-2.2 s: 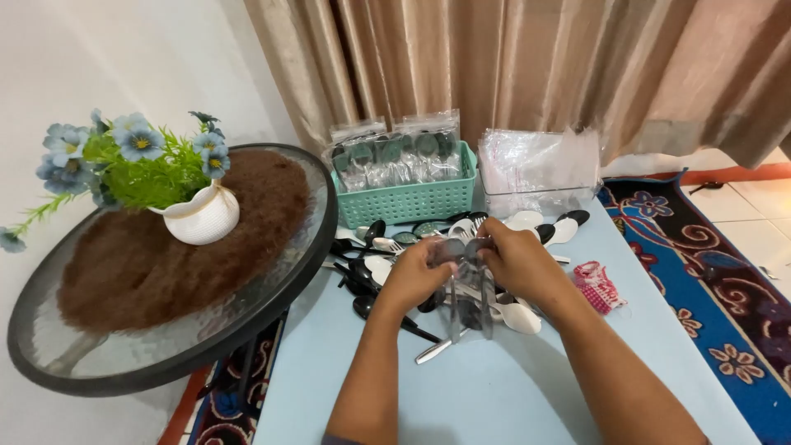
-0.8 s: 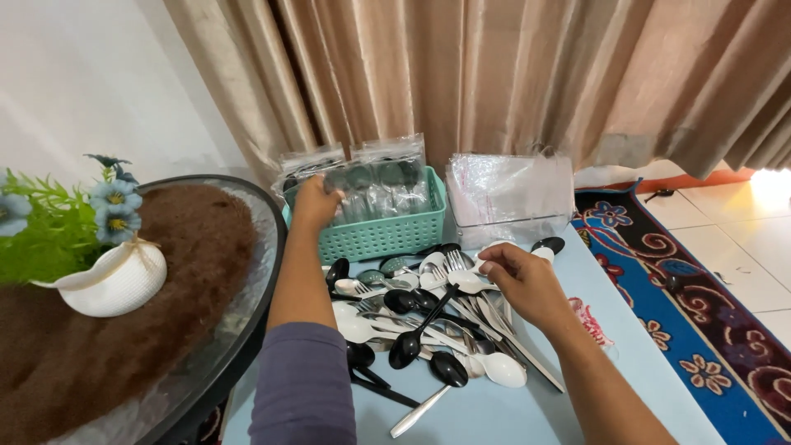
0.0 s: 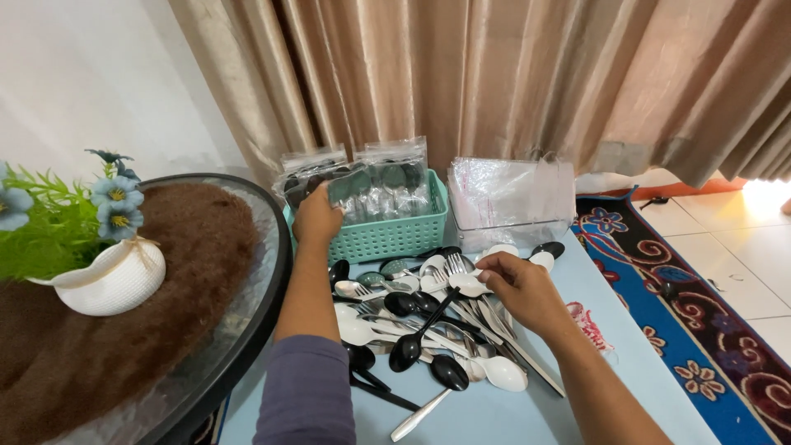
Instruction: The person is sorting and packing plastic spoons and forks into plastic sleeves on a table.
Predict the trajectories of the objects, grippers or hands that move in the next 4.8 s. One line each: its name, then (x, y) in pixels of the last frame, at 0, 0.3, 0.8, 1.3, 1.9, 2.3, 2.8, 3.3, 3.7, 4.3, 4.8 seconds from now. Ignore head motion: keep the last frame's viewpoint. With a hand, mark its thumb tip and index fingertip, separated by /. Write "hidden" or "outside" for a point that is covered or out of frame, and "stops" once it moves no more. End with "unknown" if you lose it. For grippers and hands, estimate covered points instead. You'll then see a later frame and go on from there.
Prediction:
clear plastic sleeve of metal spoons: (367, 198) (371, 198) (348, 211) (338, 249) stops
pink checkered cloth: (586, 326) (586, 326) (558, 307) (534, 290) (494, 299) (491, 297) (494, 296) (497, 289) (478, 305) (479, 308) (481, 300)
pile of black, white and metal cutlery: (426, 314) (426, 314) (426, 314) (402, 307) (417, 323) (422, 327) (438, 335) (440, 328) (437, 330) (437, 332) (439, 312)
left hand: (341, 209)/(328, 185) (339, 209)/(328, 186) (321, 225)/(297, 200) (450, 329)/(435, 290) (485, 367)/(476, 338) (332, 283)/(300, 270) (386, 303)/(359, 285) (478, 341)/(470, 328) (450, 321)/(446, 312) (408, 278)/(393, 267) (411, 258)/(400, 268)
right hand: (486, 278)/(478, 271) (487, 279)/(480, 271) (500, 274)/(493, 261) (548, 294)/(539, 279) (498, 313)/(499, 289) (492, 314)/(495, 290) (494, 312)/(497, 288) (493, 304)/(498, 282) (483, 320)/(481, 298) stops

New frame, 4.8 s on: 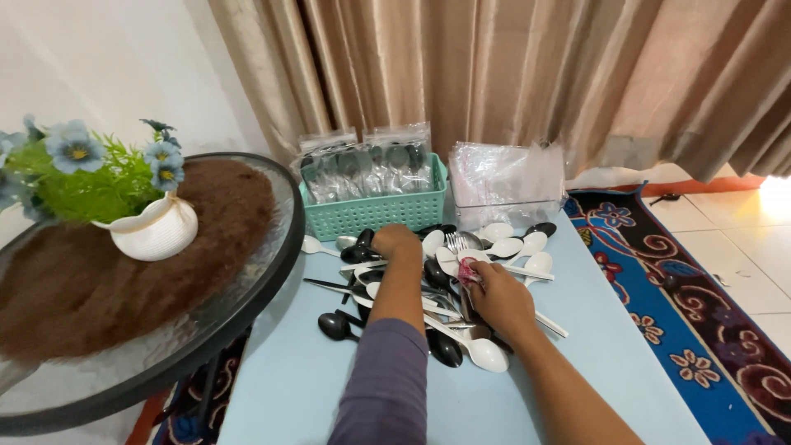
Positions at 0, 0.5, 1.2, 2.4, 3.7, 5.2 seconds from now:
pink checkered cloth: (468, 271) (467, 271) (467, 259) (421, 352) (449, 277) (457, 270)
bunch of metal spoons: hidden hidden (375, 249) (382, 283) (431, 301) (448, 307)
pile of black, white and metal cutlery: (433, 284) (432, 285) (410, 292) stops
left hand: (413, 239)/(402, 248) (396, 245)/(401, 251) (356, 231)/(344, 217) (377, 269)/(374, 255) (435, 286)/(437, 280) (454, 305)/(459, 285)
right hand: (473, 287)/(471, 269) (472, 287)/(471, 269) (468, 275)/(462, 253) (433, 356)/(416, 347) (445, 292)/(447, 275) (461, 291)/(458, 275)

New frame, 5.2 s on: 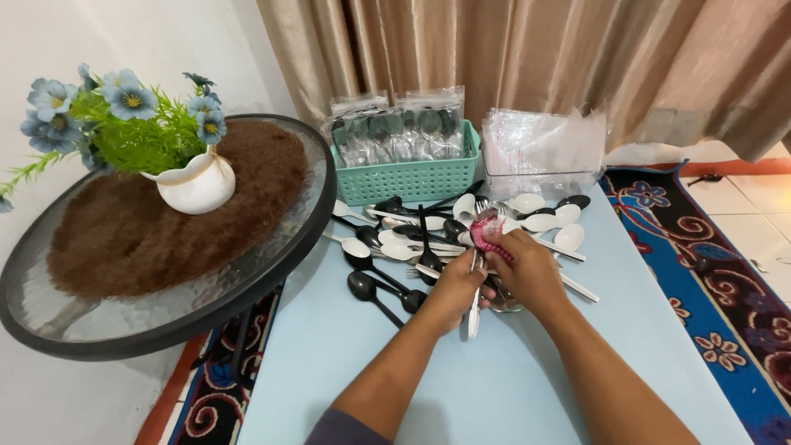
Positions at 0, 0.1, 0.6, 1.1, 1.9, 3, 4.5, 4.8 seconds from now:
pink checkered cloth: (488, 236) (497, 234) (494, 233) (493, 236) (501, 231) (467, 255) (470, 273) (474, 273)
bunch of metal spoons: (477, 272) (479, 268) (481, 268) (480, 269) (484, 268) (449, 242) (448, 238) (435, 240)
left hand: (484, 270)/(489, 252) (485, 268)/(492, 256) (484, 266)/(493, 265) (488, 266)/(495, 251) (488, 266)/(494, 259) (461, 249)/(464, 228) (464, 246)/(461, 225) (447, 245)/(442, 224)
right hand: (491, 257)/(489, 241) (497, 251)/(494, 232) (492, 251)/(494, 228) (497, 255)/(496, 232) (499, 247)/(502, 225) (470, 258)/(462, 244) (463, 284)/(469, 261) (476, 283)/(476, 265)

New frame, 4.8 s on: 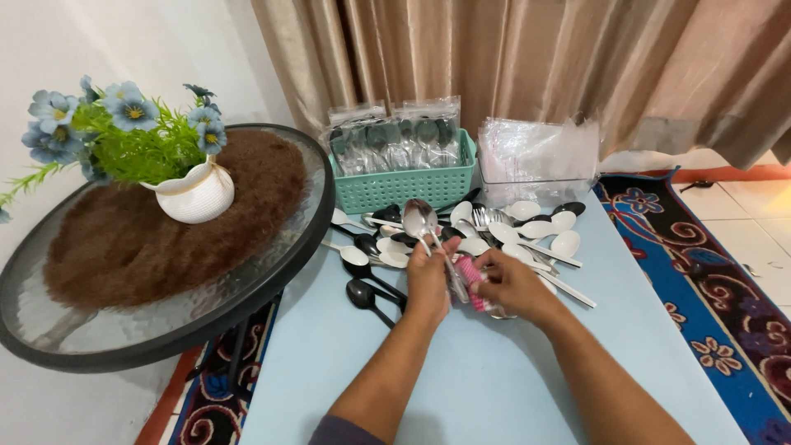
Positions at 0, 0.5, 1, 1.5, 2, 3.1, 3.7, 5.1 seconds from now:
pink checkered cloth: (472, 279) (499, 233) (511, 238) (520, 231) (495, 232) (466, 250) (481, 259) (470, 291)
bunch of metal spoons: (434, 247) (487, 280) (482, 260) (491, 270) (487, 274) (462, 256) (475, 261) (448, 248)
left hand: (445, 252)/(440, 231) (492, 283)/(494, 268) (476, 277)/(481, 258) (490, 281)/(497, 272) (492, 285)/(498, 268) (476, 260)/(471, 241) (491, 272)/(483, 251) (455, 256)/(450, 233)
right hand: (475, 289)/(474, 272) (503, 252)/(499, 236) (511, 234)/(514, 223) (508, 240)/(513, 223) (508, 249)/(498, 233) (472, 262)/(468, 261) (481, 261)/(483, 254) (471, 294)/(469, 276)

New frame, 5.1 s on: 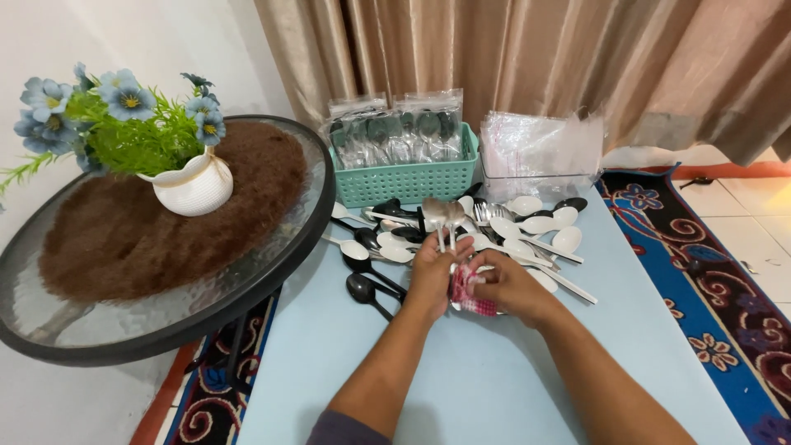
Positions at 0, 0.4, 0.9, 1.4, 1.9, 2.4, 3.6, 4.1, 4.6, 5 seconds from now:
pink checkered cloth: (471, 287) (493, 241) (491, 239) (479, 240) (507, 245) (497, 237) (484, 244) (481, 239) (467, 258) (474, 261)
bunch of metal spoons: (449, 244) (480, 273) (485, 274) (473, 269) (485, 271) (493, 260) (488, 267) (485, 272) (470, 255) (464, 248)
left hand: (456, 252)/(451, 228) (482, 285)/(497, 258) (484, 292)/(505, 267) (476, 281)/(489, 253) (484, 290)/(497, 266) (486, 282)/(494, 274) (488, 282)/(490, 276) (491, 283)/(494, 268) (483, 256)/(480, 248) (485, 254)/(473, 238)
right hand: (472, 290)/(470, 271) (503, 249)/(498, 228) (502, 246)/(498, 228) (490, 245)/(488, 231) (507, 245)/(515, 231) (480, 254)/(501, 236) (492, 259)/(486, 247) (490, 261)/(486, 244) (474, 261)/(474, 260) (476, 257)/(478, 259)

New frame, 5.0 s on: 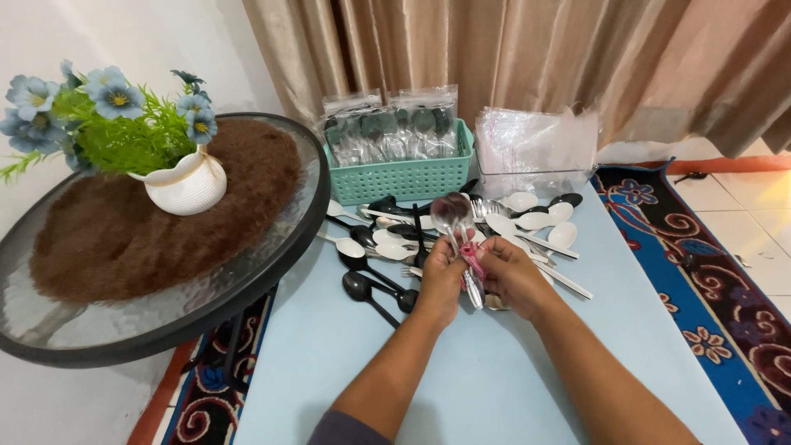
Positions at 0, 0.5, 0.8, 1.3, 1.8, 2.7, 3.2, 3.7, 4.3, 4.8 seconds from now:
pink checkered cloth: (471, 258) (464, 281) (466, 282) (462, 286) (483, 232) (489, 231) (491, 234) (490, 243) (477, 253) (463, 288)
bunch of metal spoons: (461, 245) (447, 239) (452, 242) (446, 240) (476, 264) (480, 266) (480, 268) (480, 265) (466, 251) (440, 248)
left hand: (482, 250)/(471, 235) (464, 257)/(454, 229) (465, 256)/(457, 229) (457, 259)/(452, 231) (481, 269)/(488, 257) (484, 271)/(492, 261) (485, 274)/(494, 261) (487, 272)/(490, 254) (484, 259)/(473, 237) (451, 260)/(443, 234)
right hand: (473, 254)/(475, 256) (462, 277)/(471, 272) (464, 275)/(471, 271) (458, 280)/(465, 276) (483, 250)/(496, 229) (496, 246)/(496, 226) (488, 247)/(496, 228) (480, 252)/(490, 244) (471, 261)/(479, 254) (450, 293)/(457, 283)

